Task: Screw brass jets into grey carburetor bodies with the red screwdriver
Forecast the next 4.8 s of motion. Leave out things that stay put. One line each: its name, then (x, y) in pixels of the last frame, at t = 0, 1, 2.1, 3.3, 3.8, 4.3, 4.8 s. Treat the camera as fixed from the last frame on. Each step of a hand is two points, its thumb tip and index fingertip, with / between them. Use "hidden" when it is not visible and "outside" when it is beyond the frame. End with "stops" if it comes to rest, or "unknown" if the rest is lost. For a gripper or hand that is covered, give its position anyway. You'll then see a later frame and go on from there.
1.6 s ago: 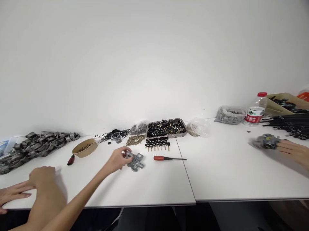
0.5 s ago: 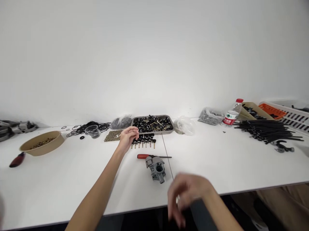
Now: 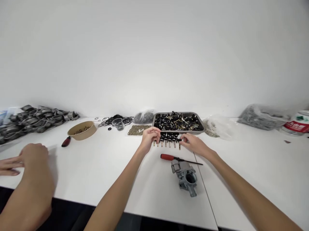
grey carburetor body: (186, 176) (186, 176) (185, 176) (178, 148) (179, 145) (179, 146) (178, 148)
brass shaft with black plastic head: (180, 142) (173, 140) (162, 135) (165, 136) (167, 135) (170, 140) (171, 142)
left hand: (158, 136)/(160, 133) (174, 141)/(174, 135) (164, 131)/(159, 135) (168, 134)/(163, 135) (170, 135)/(163, 136) (171, 139)/(167, 142) (174, 141)/(172, 140)
right hand: (180, 143)/(181, 142) (174, 141)/(174, 139) (187, 176)/(174, 158) (178, 146)/(178, 131) (176, 142)/(180, 130) (178, 142)/(182, 128) (179, 144)/(180, 130)

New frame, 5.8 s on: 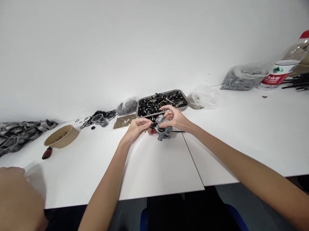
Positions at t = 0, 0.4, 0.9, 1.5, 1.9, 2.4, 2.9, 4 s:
grey carburetor body: (164, 128) (164, 127) (164, 127) (168, 137) (170, 148) stops
red-handled screwdriver: (154, 131) (154, 131) (154, 131) (154, 131) (157, 131) (160, 131) (157, 130) (111, 120)
brass shaft with black plastic head: (153, 125) (153, 125) (153, 125) (157, 137) (161, 153) stops
left hand: (152, 123)/(153, 124) (152, 125)/(151, 121) (152, 125)/(151, 123) (157, 137)/(154, 132) (156, 133)/(153, 138) (156, 130)/(156, 125) (156, 132)/(156, 130) (109, 116)/(108, 116)
right hand: (160, 126)/(160, 110) (161, 126)/(161, 110) (161, 125)/(161, 109) (166, 134)/(156, 117) (169, 149)/(152, 128) (167, 109)/(167, 111) (176, 100)/(176, 105) (165, 120)/(165, 125)

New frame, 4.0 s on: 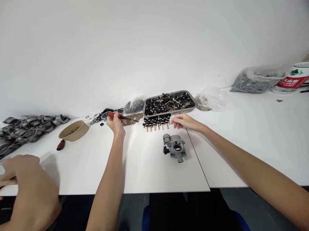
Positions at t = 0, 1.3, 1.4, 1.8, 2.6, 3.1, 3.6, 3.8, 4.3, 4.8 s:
red-handled screwdriver: (120, 117) (145, 116) (144, 116) (145, 116) (145, 116) (122, 113) (165, 111) (168, 115) (167, 115) (172, 119)
left hand: (118, 113)/(117, 113) (143, 110)/(143, 112) (143, 110)/(143, 111) (144, 111)/(143, 112) (142, 110)/(143, 111) (118, 105)/(121, 106) (168, 99)/(168, 103) (169, 101)/(167, 101) (170, 102)/(168, 104) (176, 111)/(173, 110)
right hand: (171, 120)/(172, 124) (166, 132)/(166, 128) (167, 132)/(166, 129) (166, 131)/(167, 130) (167, 130)/(165, 127) (186, 162)/(159, 143) (181, 160)/(163, 151) stops

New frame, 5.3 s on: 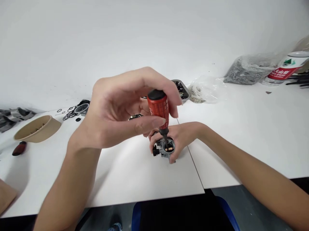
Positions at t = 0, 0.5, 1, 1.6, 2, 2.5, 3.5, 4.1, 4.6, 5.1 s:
red-handled screwdriver: (162, 121) (159, 125) (157, 125) (156, 125) (154, 124) (153, 122) (156, 123) (154, 123) (156, 126) (157, 123)
left hand: (161, 116)/(174, 100) (149, 116)/(180, 104) (161, 127)/(180, 107) (159, 127)/(183, 94) (162, 134)/(170, 107) (164, 131)/(174, 100) (161, 122)/(184, 93) (161, 122)/(174, 96) (161, 121)/(176, 76) (171, 120)/(172, 80)

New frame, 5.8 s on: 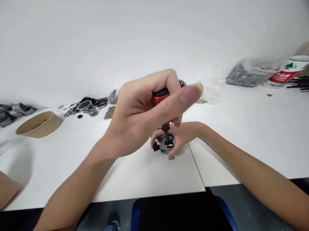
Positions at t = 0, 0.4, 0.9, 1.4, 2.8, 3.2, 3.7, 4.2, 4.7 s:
red-handled screwdriver: (164, 119) (165, 126) (163, 126) hidden (155, 117) (159, 127) (163, 127) (162, 118) (111, 119)
left hand: (198, 85)/(179, 118) (173, 65)/(142, 108) (195, 54)/(143, 99) unknown

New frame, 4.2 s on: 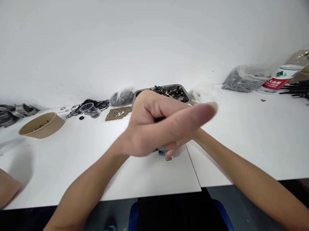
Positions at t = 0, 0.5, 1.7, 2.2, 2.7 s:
grey carburetor body: (163, 147) (162, 148) (256, 124) (293, 114) outside
red-handled screwdriver: (160, 121) (113, 120) (122, 124) (133, 125) (161, 126)
left hand: (211, 105)/(158, 138) (100, 100)/(96, 116) (112, 109)/(107, 119) (123, 107)/(122, 117) (159, 126)/(157, 116)

